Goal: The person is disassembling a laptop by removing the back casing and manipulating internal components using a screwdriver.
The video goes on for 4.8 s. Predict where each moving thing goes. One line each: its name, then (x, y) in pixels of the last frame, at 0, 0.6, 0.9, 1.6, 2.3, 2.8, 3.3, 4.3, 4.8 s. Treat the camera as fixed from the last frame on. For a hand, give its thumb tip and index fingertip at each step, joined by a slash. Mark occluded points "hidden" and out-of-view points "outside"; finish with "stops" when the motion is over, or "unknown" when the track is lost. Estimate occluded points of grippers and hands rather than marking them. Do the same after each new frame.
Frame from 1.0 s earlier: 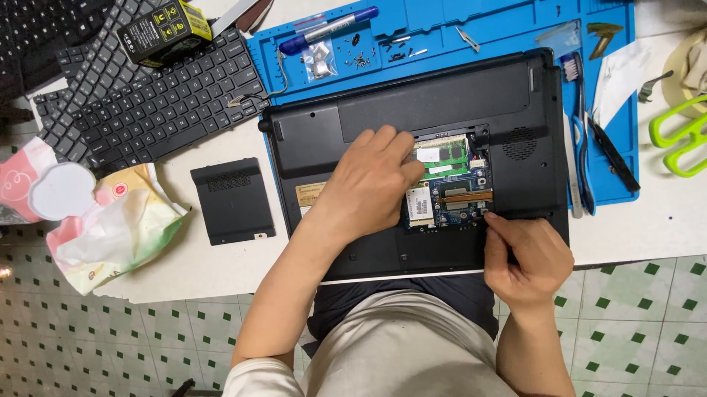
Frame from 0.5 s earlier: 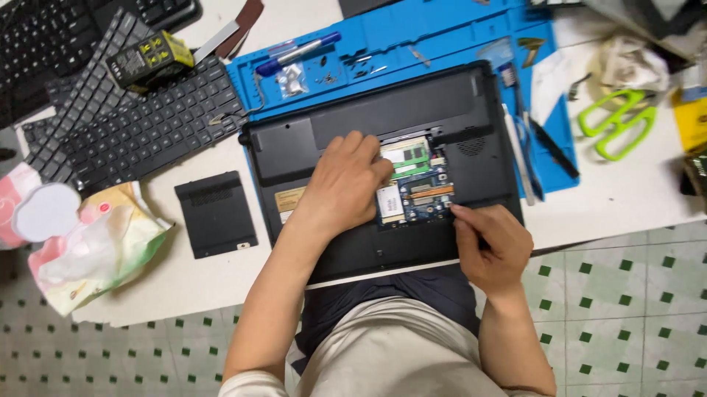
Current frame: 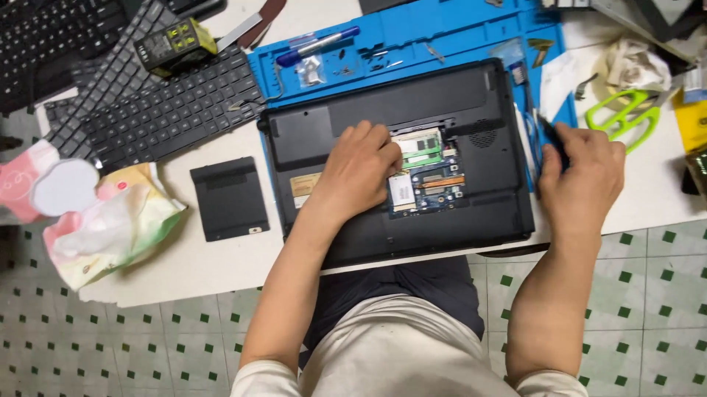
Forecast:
black tweezers: (556, 143) (563, 142) (573, 142) (490, 195) (429, 192) (423, 191) (423, 189) (484, 200) (608, 199)
left hand: (387, 164)/(392, 167) (375, 164)/(382, 163) (375, 182)/(383, 173) (365, 185)/(390, 170) (360, 174)/(374, 170) (360, 171)/(372, 172) (369, 171)/(386, 169) (352, 180)/(389, 168) (362, 173)/(388, 166)
right hand: (551, 148)/(558, 124) (560, 131)/(564, 121) (569, 126)/(575, 119) (477, 191)/(484, 182) (420, 186)/(421, 180) (415, 186)/(416, 183) (417, 185)/(417, 184) (473, 194)/(483, 185) (598, 196)/(611, 188)

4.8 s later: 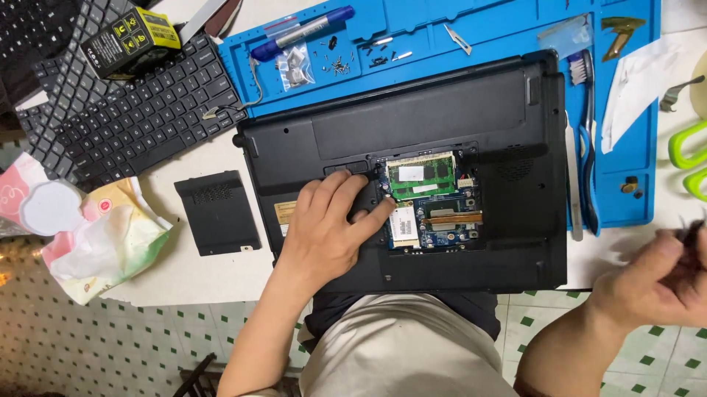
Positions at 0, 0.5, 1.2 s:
black tweezers: (687, 245) (661, 231) (659, 225)
left hand: (356, 208)/(389, 200) (359, 205)/(384, 199) (392, 195)/(382, 201)
right hand: (673, 239)/(695, 230) (646, 228)/(671, 215) (644, 221)/(668, 209)

